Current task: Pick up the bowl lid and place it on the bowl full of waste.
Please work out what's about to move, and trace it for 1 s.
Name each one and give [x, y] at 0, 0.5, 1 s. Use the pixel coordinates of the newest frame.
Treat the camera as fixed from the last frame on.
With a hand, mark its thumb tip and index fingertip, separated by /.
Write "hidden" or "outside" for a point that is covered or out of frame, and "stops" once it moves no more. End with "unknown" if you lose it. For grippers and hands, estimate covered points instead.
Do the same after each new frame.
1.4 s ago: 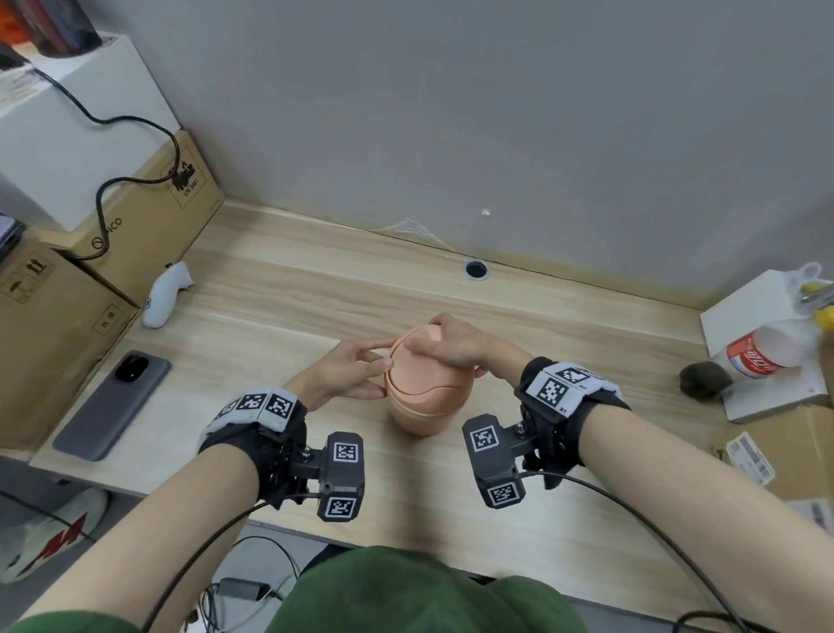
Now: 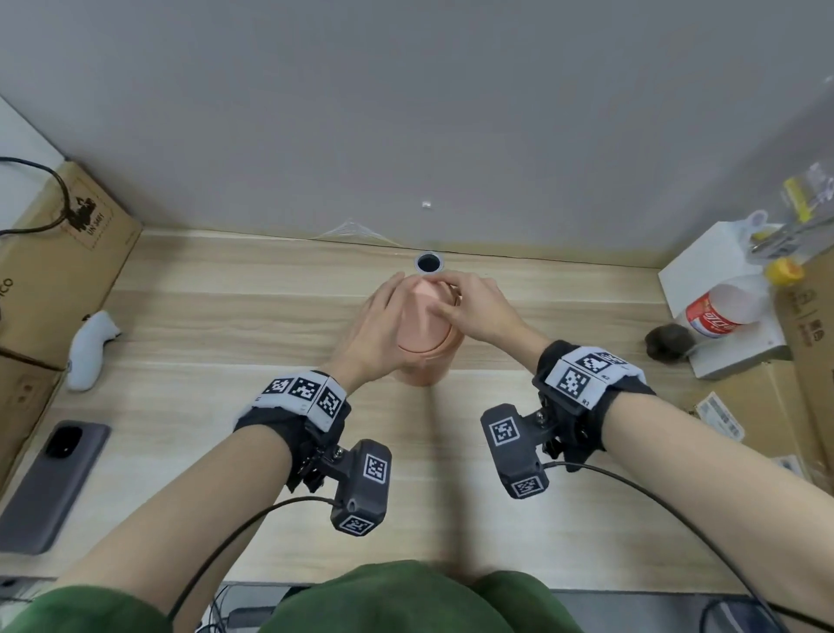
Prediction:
pink bowl with lid: [426, 332] [424, 279] [420, 269]
left hand: [425, 363]/[414, 277] [422, 313]/[413, 231] [417, 279]/[396, 214]
right hand: [428, 307]/[422, 280] [430, 248]/[428, 225] [432, 242]/[423, 222]

